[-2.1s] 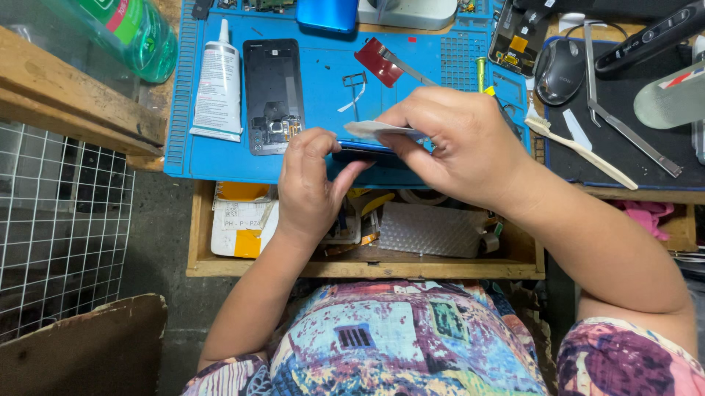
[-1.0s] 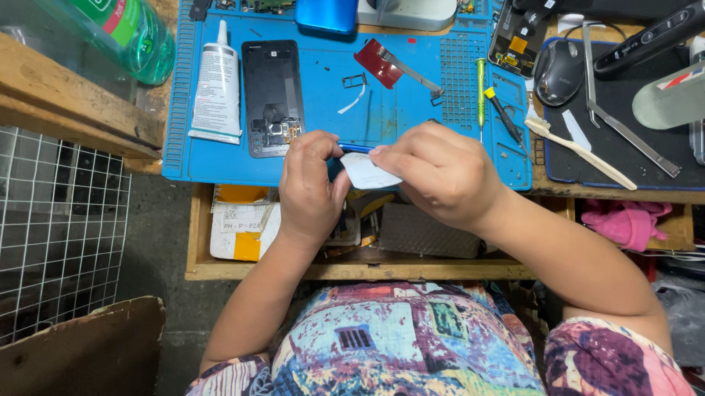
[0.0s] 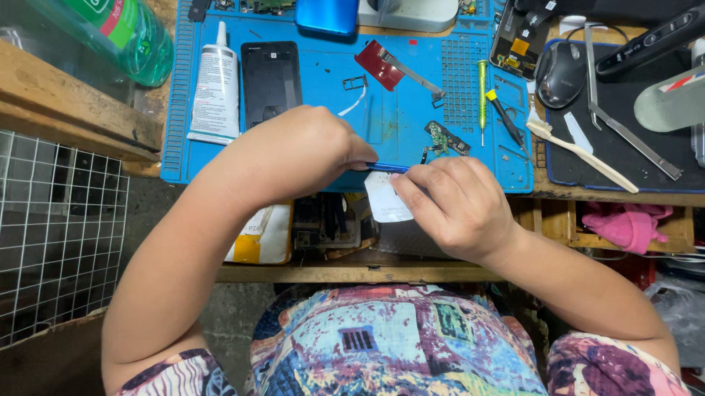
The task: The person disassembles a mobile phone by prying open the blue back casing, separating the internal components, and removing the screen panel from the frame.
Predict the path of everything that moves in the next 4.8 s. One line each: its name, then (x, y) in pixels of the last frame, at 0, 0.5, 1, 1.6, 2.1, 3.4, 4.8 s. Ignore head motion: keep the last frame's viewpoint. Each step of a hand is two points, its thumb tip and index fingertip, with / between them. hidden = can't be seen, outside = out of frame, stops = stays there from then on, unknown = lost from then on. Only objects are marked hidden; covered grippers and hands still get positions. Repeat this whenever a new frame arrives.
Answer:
blue mobile phone: (386, 167) (388, 161) (390, 159) (394, 155) (396, 152) (403, 152) (434, 163)
white plastic pry card: (389, 197) (391, 192) (392, 190) (439, 159) (420, 166) (424, 162) (458, 200)
left hand: (347, 165)/(369, 159) (346, 161)/(361, 157) (348, 162)/(357, 155) (349, 161)/(362, 151) (348, 158)/(360, 150) (356, 159)/(372, 146) (397, 168)/(396, 163)
right hand: (411, 198)/(398, 175) (414, 194)/(401, 171) (415, 191)/(401, 170) (456, 161)/(451, 151) (450, 167)/(427, 156) (461, 166)/(434, 158) (452, 197)/(451, 180)

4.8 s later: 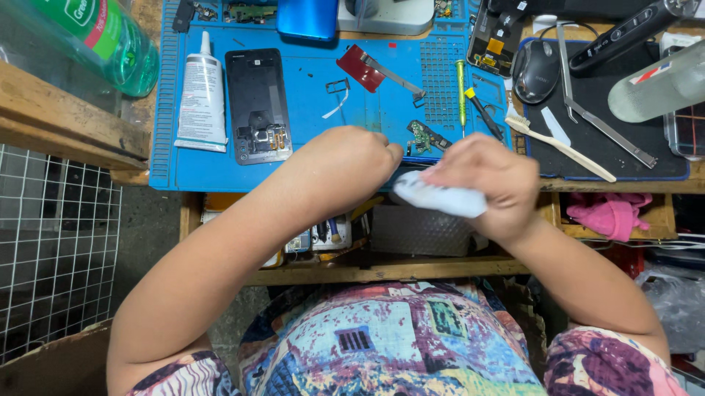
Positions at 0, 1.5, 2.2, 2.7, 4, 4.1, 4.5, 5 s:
blue mobile phone: (414, 162) (404, 150) stops
white plastic pry card: (438, 196) (435, 155) (427, 173) (423, 173) (459, 124) (472, 144) (492, 146) (455, 147)
left hand: (379, 168)/(377, 163) (374, 155)/(383, 150) (375, 156)/(381, 152) (374, 158)/(380, 152) (372, 155)/(383, 148) (372, 154)/(383, 149) (372, 152)/(383, 147) (374, 148)/(380, 147)
right hand: (432, 194)/(430, 177) (446, 158)/(430, 148) (437, 168)/(427, 155) (457, 174)/(425, 155) (461, 139)/(451, 126) (465, 144)/(459, 133) (471, 157)/(467, 145) (450, 154)/(438, 140)

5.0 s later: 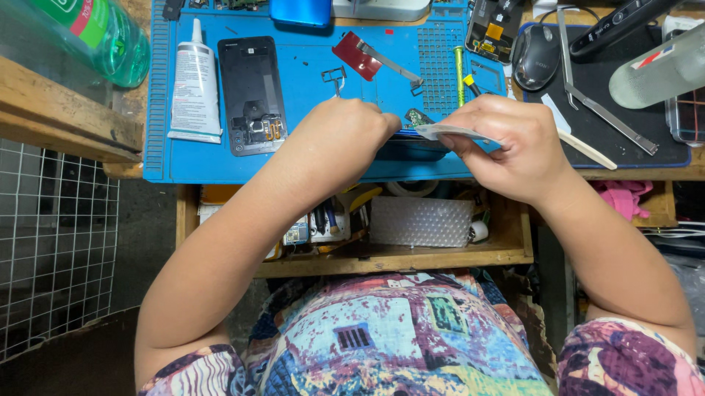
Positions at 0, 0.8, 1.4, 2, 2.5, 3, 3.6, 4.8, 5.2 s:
white plastic pry card: (456, 134) (441, 152) (442, 162) (459, 164) (474, 164) (494, 157) (543, 114) (437, 145) (437, 148)
left hand: (373, 136)/(379, 135) (375, 139)/(383, 136) (376, 141)/(385, 133) (376, 141)/(386, 135) (376, 143)/(386, 136) (372, 144)/(382, 138) (371, 150)/(386, 138) stops
right hand: (452, 142)/(439, 127) (454, 152)/(430, 135) (451, 156)/(436, 140) (463, 157)/(451, 142) (468, 158)/(464, 143) (490, 150)/(470, 135) (510, 124)/(523, 100) (437, 150)/(426, 135) (439, 150)/(425, 133)

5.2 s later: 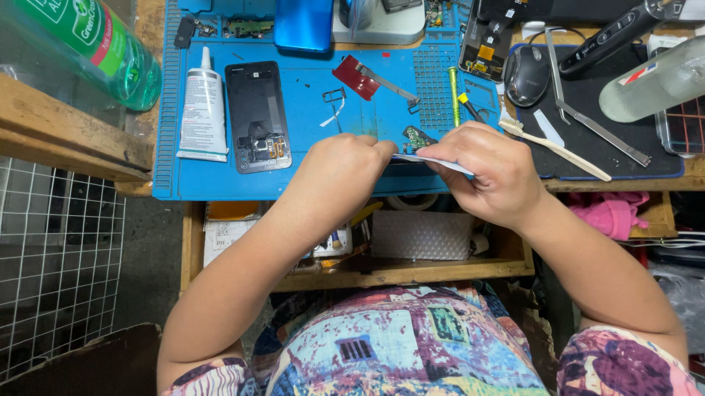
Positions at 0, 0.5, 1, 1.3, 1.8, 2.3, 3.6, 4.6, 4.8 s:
white plastic pry card: (435, 163) (436, 190) (440, 192) (441, 191) (442, 191) (439, 191) (410, 205) (411, 212) (436, 205)
right hand: (437, 165)/(423, 149) (433, 194)/(429, 168) (441, 193)/(429, 173) (437, 195)/(429, 173) (438, 196)/(429, 174) (435, 195)/(424, 176) (424, 195)/(407, 180) (423, 199)/(408, 177) (427, 204)/(425, 177)

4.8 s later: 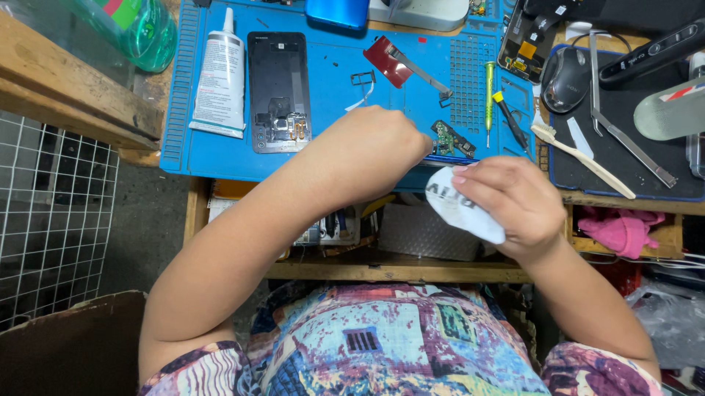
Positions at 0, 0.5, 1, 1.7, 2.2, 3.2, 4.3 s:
blue mobile phone: (434, 160) (438, 160) (438, 163) (442, 164) (440, 160) (449, 159) hidden
white plastic pry card: (463, 206) (533, 154) (518, 135) stops
left hand: (399, 158)/(404, 157) (395, 156)/(404, 157) (394, 165)/(405, 161) (397, 168)/(401, 162) (402, 163)/(407, 156) (419, 161)/(417, 158) (443, 157)/(436, 156)
right hand: (453, 203)/(458, 176) (533, 174)/(569, 124) (478, 186)/(492, 183) (480, 181)/(482, 170) (471, 175)/(471, 161) (466, 173)/(468, 159) (477, 174)/(477, 170)

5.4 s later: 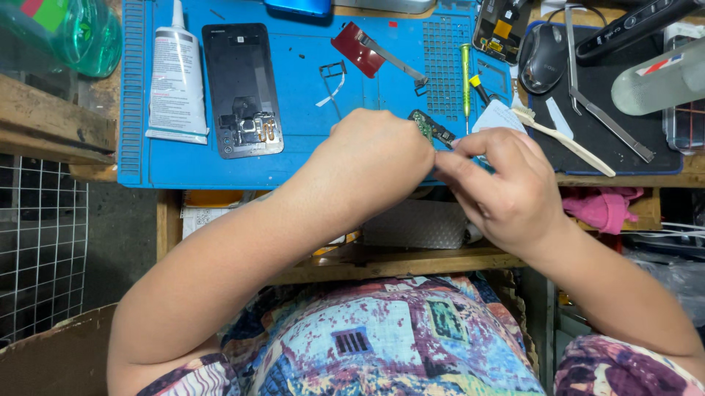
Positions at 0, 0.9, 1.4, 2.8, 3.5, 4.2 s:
blue mobile phone: (435, 171) (438, 167) (440, 154) (436, 150) stops
white plastic pry card: (498, 119) (498, 119) (498, 119) (522, 127) (468, 168) (482, 166)
left hand: (402, 168)/(392, 169) (405, 164)/(394, 167) (405, 163)/(395, 164) (393, 158)/(391, 157) (395, 155)/(394, 156) (397, 158)/(400, 154)
right hand: (448, 179)/(440, 158) (444, 165)/(445, 153) (444, 165)/(459, 151) (509, 145)/(522, 120) (483, 161)/(464, 152) (491, 168)/(468, 151)

